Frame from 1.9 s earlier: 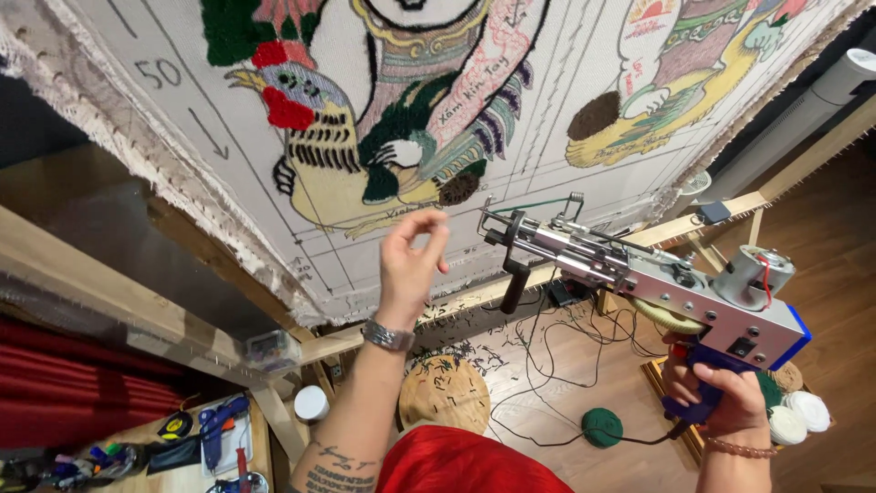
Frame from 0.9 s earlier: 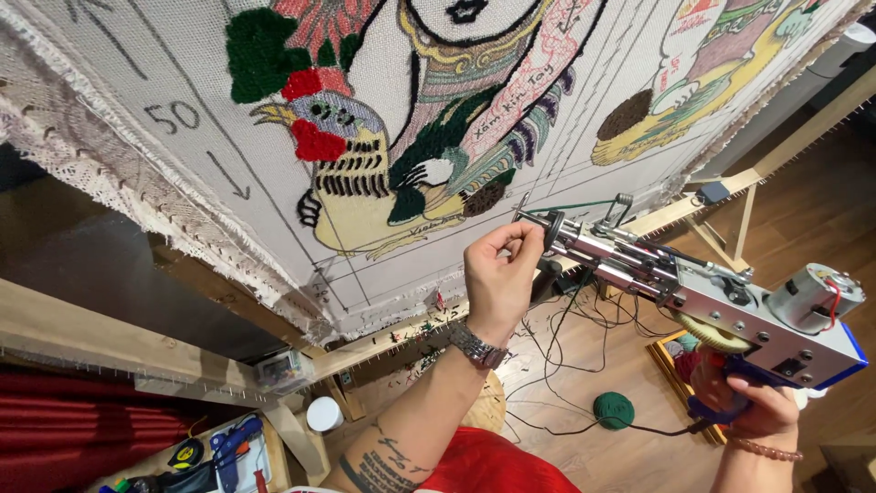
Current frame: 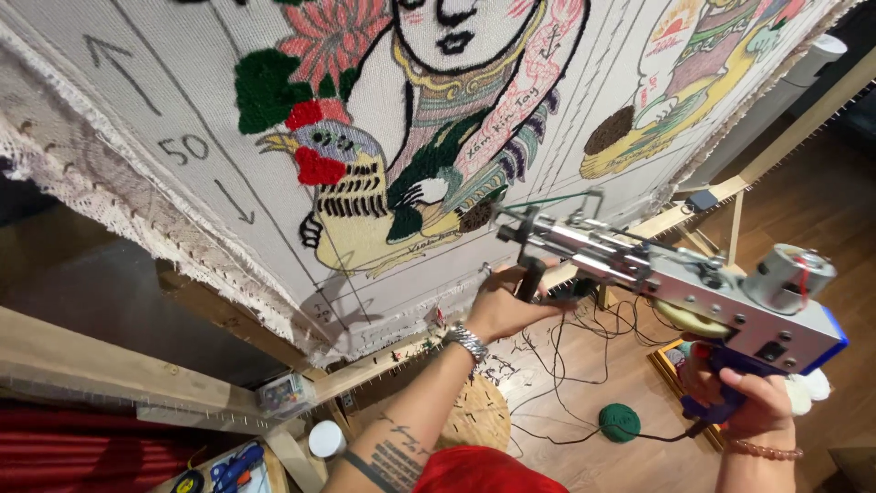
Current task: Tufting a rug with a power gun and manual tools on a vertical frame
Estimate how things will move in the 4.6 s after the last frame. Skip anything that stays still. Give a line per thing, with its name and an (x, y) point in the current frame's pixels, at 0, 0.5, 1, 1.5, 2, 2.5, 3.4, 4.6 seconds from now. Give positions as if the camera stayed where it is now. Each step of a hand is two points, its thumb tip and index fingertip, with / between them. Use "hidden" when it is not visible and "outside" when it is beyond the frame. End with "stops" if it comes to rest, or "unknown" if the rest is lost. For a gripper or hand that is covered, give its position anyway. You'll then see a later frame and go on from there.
silver and blue tufting gun: (691, 288) (663, 283) (737, 239) (679, 212) (640, 199) (640, 196) (645, 199) (604, 189)
small metal scissors: hidden hidden (486, 258) (462, 205) (452, 205) (452, 207) (450, 215) hidden
left hand: (567, 304)/(549, 293) (538, 266)/(536, 283) (532, 188)/(512, 124) (489, 139)/(492, 62) (481, 135)/(487, 63) (483, 137)/(488, 63) (484, 140)/(491, 64) (507, 197)/(498, 223)
right hand: (726, 375)/(690, 343) (690, 347)/(689, 338) (746, 320)/(753, 314) (681, 292)/(691, 286) (648, 283)/(657, 270) (650, 276)/(655, 267) (657, 274)/(664, 264) (622, 276)/(629, 260)

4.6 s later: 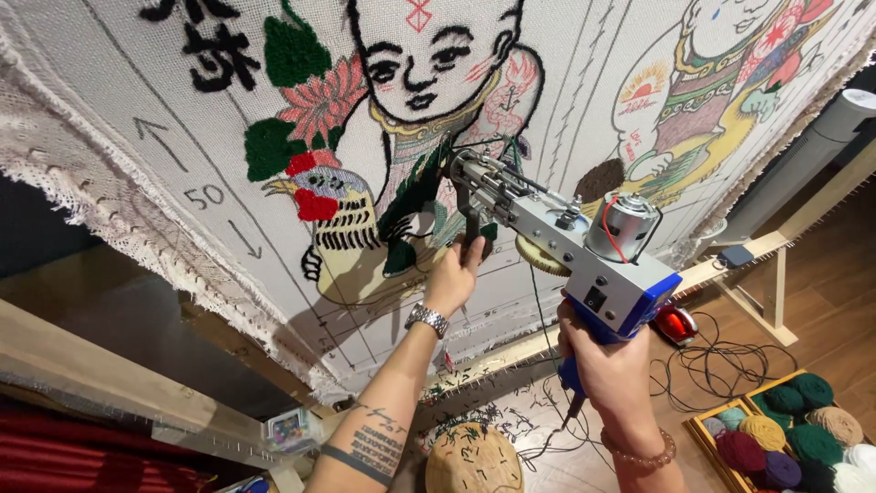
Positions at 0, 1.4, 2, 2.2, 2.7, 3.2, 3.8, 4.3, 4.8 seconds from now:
silver and blue tufting gun: (561, 237) (577, 229) (636, 254) (661, 262) (638, 263) (611, 246) (566, 236) (551, 223) (589, 226)
small metal scissors: hidden hidden hidden hidden (499, 320) (491, 305) hidden hidden (473, 285)
left hand: (478, 242)/(477, 266) (447, 240)/(445, 259) (551, 251)/(555, 248) (561, 254)/(562, 256) (552, 270)/(544, 275) (536, 252)/(528, 260) (515, 226)/(499, 243) (499, 218)/(490, 228) (523, 231)/(526, 226)
right hand: (564, 317)/(573, 303) (578, 304)/(587, 302) (652, 341)/(649, 332) (674, 345)/(674, 341) (657, 346)/(654, 337) (627, 326)/(625, 313) (575, 314)/(572, 302) (556, 295)/(555, 285) (597, 300)/(604, 297)

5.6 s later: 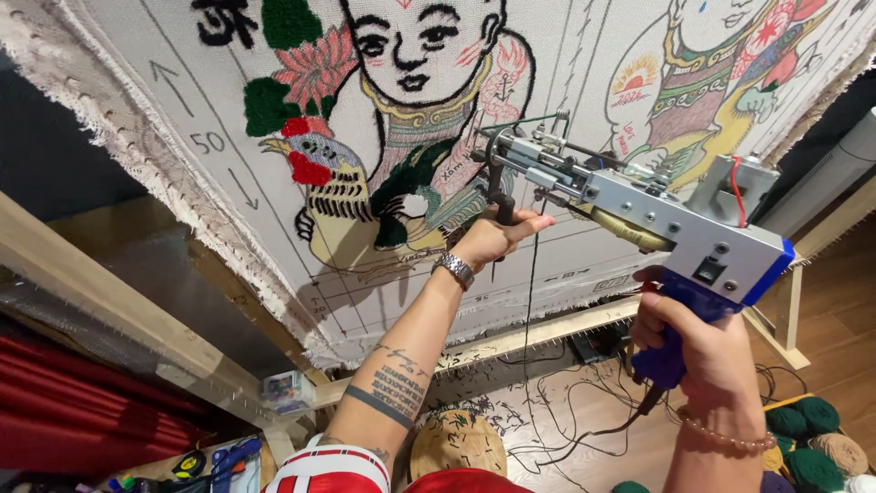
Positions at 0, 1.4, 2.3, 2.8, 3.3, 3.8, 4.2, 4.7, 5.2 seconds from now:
silver and blue tufting gun: (643, 212) (411, 324) (406, 339) (413, 337) (423, 321) (437, 367) (447, 358) (430, 329) (433, 306)
small metal scissors: hidden hidden hidden hidden hidden hidden hidden (552, 191) (522, 160)
left hand: (546, 222)/(552, 224) (346, 331)/(343, 356) (348, 347)/(339, 372) (348, 345)/(344, 372) (357, 315)/(351, 339) (387, 307)/(393, 307) (380, 324)/(389, 320) (369, 319)/(366, 315) (375, 300)/(364, 316)
right hand: (643, 296)/(640, 285) (457, 120)/(451, 119) (445, 134)/(453, 135) (439, 129)/(448, 132) (436, 254)/(438, 265) (445, 364)/(433, 358) (473, 274)/(466, 281) (535, 183)/(527, 177) (487, 152)/(481, 144)

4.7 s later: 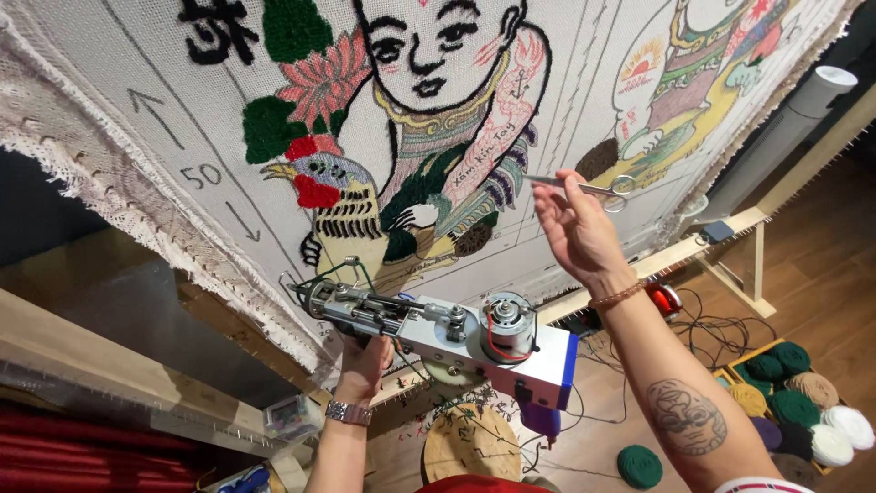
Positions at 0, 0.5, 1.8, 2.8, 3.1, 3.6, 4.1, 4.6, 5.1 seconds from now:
silver and blue tufting gun: (452, 338) (459, 317) (458, 315) (453, 319) (451, 315) (455, 318) stops
small metal scissors: (586, 189) (563, 162) (519, 147) (514, 158) (536, 151) (527, 153) (535, 154) (520, 152) (550, 136)
left hand: (386, 337)/(383, 334) (397, 319)/(388, 338) (400, 321)/(395, 343) (398, 325)/(395, 352) (398, 321)/(395, 346) (397, 324)/(401, 339) (399, 321)/(396, 345) (396, 330)/(393, 348) (398, 327)/(389, 353)
right hand: (567, 183)/(557, 176) (524, 157)/(516, 149) (489, 142)/(483, 138) (481, 142)/(477, 139) (503, 145)/(494, 138) (494, 144)/(488, 137) (501, 148)/(493, 141) (487, 142)/(481, 136) (527, 131)/(507, 141)

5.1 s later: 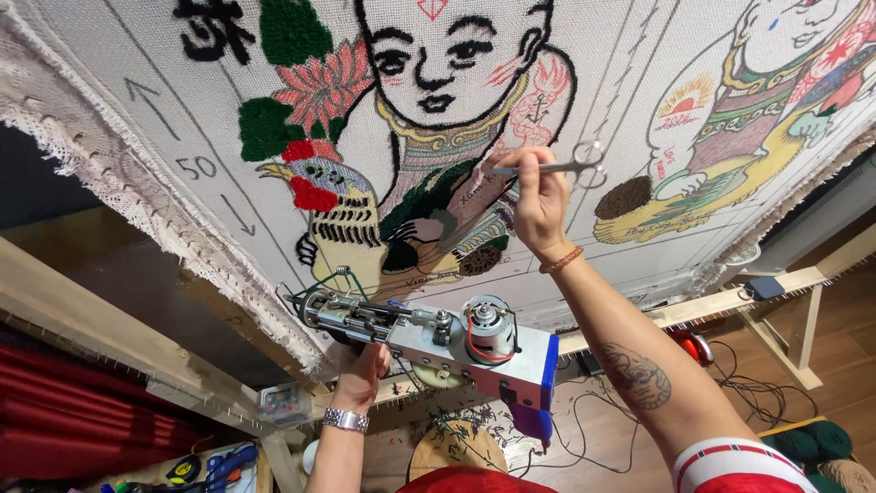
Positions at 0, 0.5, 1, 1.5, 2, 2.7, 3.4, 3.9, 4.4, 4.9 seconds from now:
silver and blue tufting gun: (442, 342) (423, 360) (423, 380) (549, 481) outside (562, 436) (487, 354) (490, 389) (496, 377) (532, 332)
small metal scissors: (554, 167) (522, 216) (518, 344) hidden hidden hidden (612, 345) (557, 349) hidden hidden
left hand: (382, 337)/(368, 363) (365, 357)/(350, 383) (354, 384)/(345, 406) outside/(456, 481) outside (463, 481)/outside (432, 395)/(446, 422) (457, 422)/(465, 441) (456, 416)/(465, 429) (461, 391)/(462, 388)
right hand: (529, 159)/(508, 166) (521, 242)/(518, 254) (520, 359)/(516, 398) outside outside (694, 484)/outside (623, 353)/(620, 347) (567, 350)/(566, 347) (558, 347)/(555, 342) (618, 359)/(579, 359)

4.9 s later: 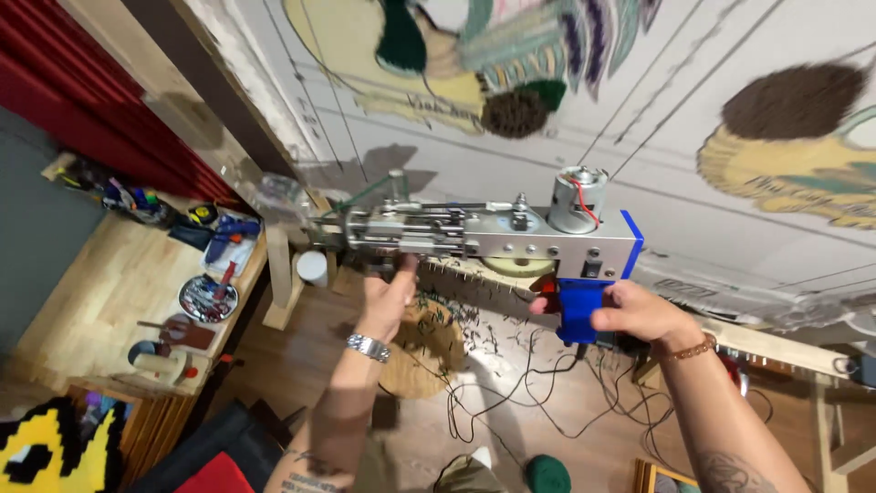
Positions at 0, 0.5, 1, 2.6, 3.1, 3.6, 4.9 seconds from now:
silver and blue tufting gun: (513, 240) (510, 221) (553, 303) (572, 267) (581, 246) (580, 246) (509, 346)
left hand: (409, 263)/(412, 261) (396, 230)/(395, 235) (419, 270)/(426, 270) (493, 228)/(489, 230) (490, 210)/(473, 222) (485, 215)/(494, 209) (458, 302)/(480, 280)
right hand: (582, 318)/(542, 296) (510, 298)/(521, 322) (529, 421)/(549, 432) unknown

